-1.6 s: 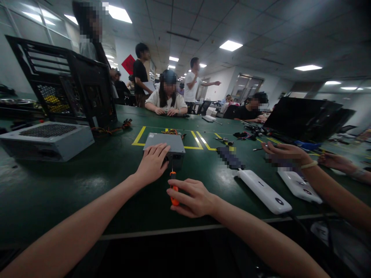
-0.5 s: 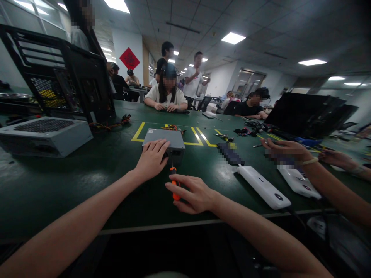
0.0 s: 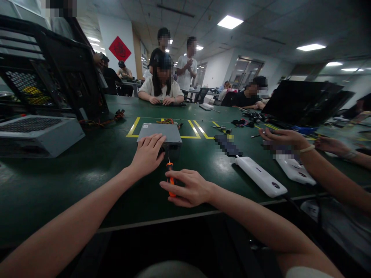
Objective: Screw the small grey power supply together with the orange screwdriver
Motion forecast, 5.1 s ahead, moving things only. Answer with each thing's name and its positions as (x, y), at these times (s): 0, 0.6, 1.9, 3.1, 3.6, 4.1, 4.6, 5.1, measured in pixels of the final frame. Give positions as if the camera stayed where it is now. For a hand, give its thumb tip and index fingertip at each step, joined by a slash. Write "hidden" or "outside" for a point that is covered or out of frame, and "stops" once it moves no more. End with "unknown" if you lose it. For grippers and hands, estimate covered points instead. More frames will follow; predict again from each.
right hand: (170, 200)/(164, 185) (168, 202)/(166, 185) (168, 202)/(165, 187) (169, 199)/(173, 183) (172, 199)/(170, 180) (169, 203)/(167, 184) (172, 200)/(167, 181) (169, 200)/(163, 184)

